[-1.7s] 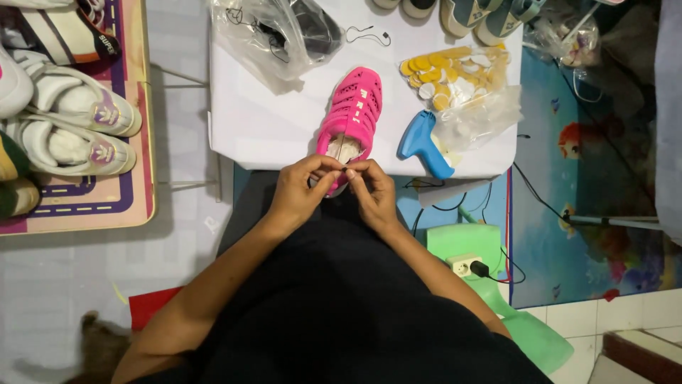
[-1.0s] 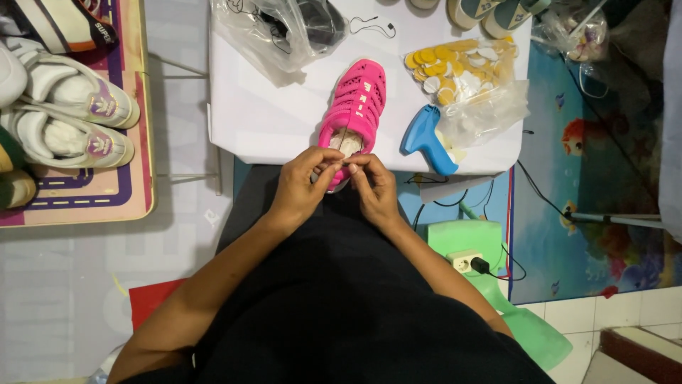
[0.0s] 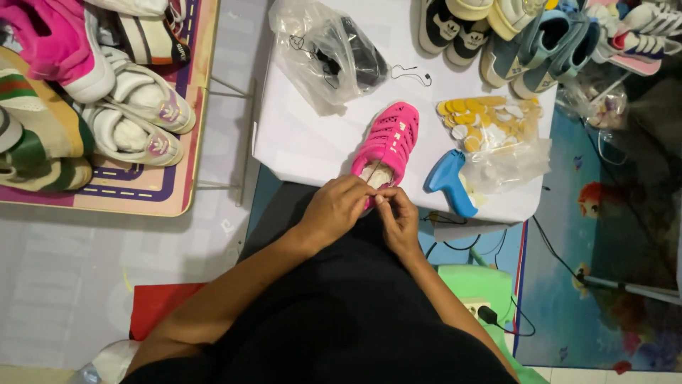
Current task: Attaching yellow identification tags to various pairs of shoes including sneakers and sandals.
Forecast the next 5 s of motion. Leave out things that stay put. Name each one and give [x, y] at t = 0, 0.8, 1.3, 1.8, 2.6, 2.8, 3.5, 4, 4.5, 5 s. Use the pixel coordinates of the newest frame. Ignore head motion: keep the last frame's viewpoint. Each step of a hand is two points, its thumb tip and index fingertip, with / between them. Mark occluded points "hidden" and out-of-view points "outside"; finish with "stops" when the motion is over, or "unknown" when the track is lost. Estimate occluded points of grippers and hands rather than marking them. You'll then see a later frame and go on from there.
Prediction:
right hand: [377, 196]/[373, 191] [380, 195]/[374, 193] [381, 194]/[376, 192] [381, 193]/[376, 193] [379, 194]/[374, 193] [381, 194]/[375, 193] [375, 203]/[371, 197] [376, 206]/[372, 197] [390, 190]/[386, 183] [379, 195]/[379, 184]

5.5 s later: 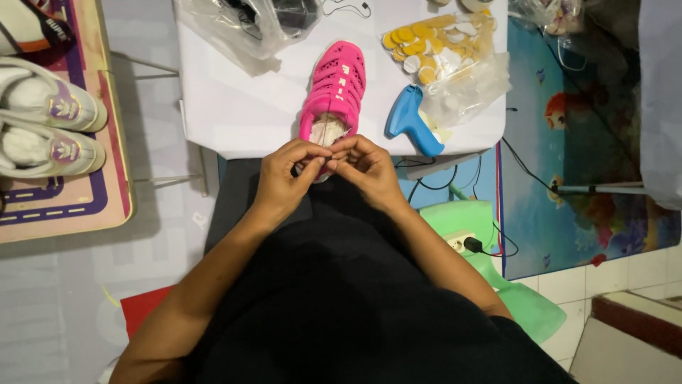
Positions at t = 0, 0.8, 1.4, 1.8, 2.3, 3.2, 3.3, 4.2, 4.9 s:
right hand: [330, 166]/[331, 148] [341, 155]/[336, 147] [340, 158]/[337, 150] [337, 160]/[338, 152] [330, 161]/[332, 151] [335, 155]/[339, 134] [336, 155]/[340, 134] [335, 158]/[337, 141] [337, 157]/[339, 144]

